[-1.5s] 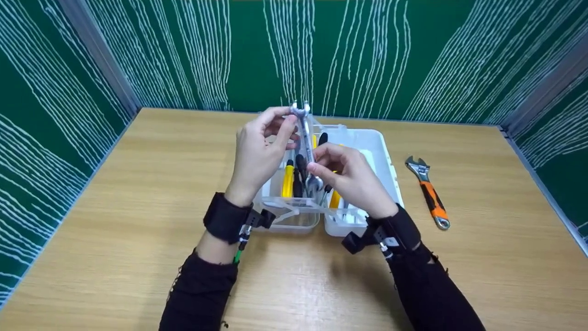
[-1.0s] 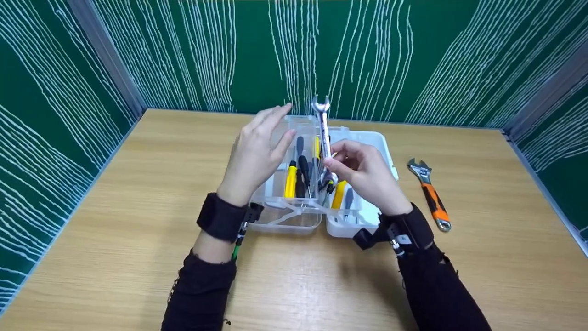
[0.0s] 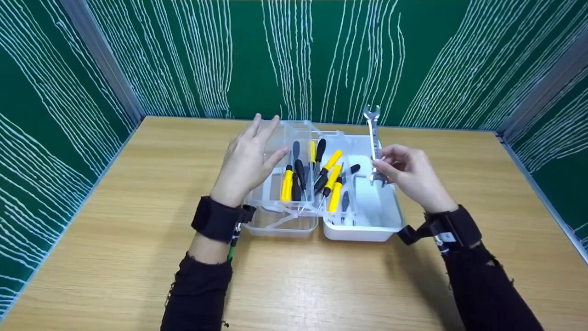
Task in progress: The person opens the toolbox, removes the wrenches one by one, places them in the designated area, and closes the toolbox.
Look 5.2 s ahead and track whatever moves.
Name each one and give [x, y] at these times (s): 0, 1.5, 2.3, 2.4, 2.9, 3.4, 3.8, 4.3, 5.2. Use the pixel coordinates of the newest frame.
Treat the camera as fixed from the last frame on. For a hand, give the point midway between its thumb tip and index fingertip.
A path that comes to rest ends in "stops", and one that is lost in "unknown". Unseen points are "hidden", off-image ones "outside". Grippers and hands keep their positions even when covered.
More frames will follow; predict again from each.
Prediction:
silver open-ended wrench: [374, 144] [420, 161] [439, 173] [442, 175] [448, 186] [447, 197] stops
right hand: [385, 160] [430, 173] [449, 183] [451, 185] [457, 194] [461, 206] [463, 208] [465, 212] [464, 207]

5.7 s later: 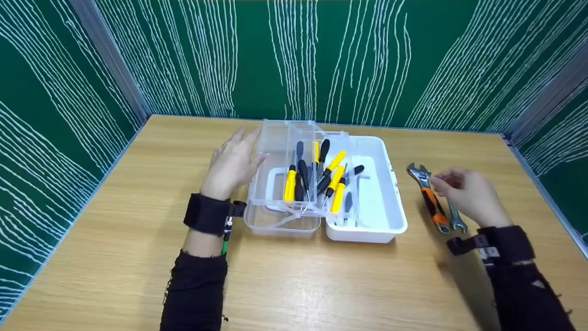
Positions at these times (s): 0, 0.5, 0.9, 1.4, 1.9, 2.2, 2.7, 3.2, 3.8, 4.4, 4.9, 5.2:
white plastic toolbox with clear lid: [326, 183] [326, 183] [326, 183] [326, 183] [326, 183] [326, 183] [327, 182] [321, 179] [321, 179] [330, 177] [335, 176] [339, 176]
left hand: [275, 138] [265, 140] [258, 146] [258, 168] [264, 198] [269, 210] [266, 200] [261, 190] [259, 172] [287, 163] [304, 166] [317, 167]
right hand: [442, 178] [408, 167] [401, 172] [400, 172] [401, 173] [401, 174] [401, 174] [395, 175] stops

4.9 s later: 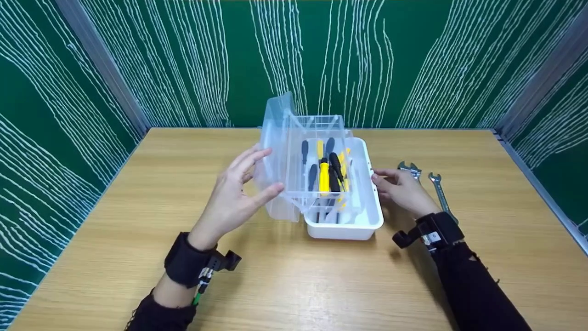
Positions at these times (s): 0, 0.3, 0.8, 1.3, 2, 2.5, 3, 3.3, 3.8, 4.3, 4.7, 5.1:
white plastic toolbox with clear lid: [322, 175] [327, 175] [331, 175] [331, 174] [333, 175] [336, 176] [338, 178] stops
left hand: [289, 166] [302, 166] [316, 164] [325, 166] [358, 176] [373, 186] [380, 192] [384, 197] [388, 202] [375, 185] [333, 162] [329, 163]

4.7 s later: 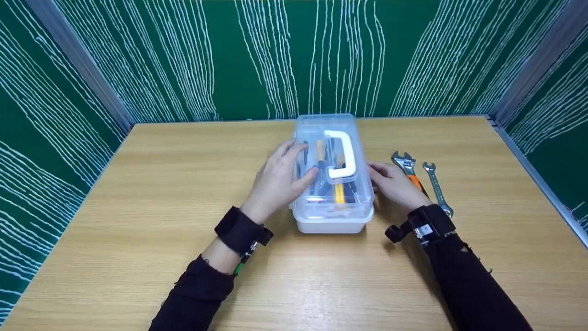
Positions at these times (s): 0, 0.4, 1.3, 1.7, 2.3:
right hand: [373, 163] [375, 164] [385, 156] [387, 149] [381, 154]

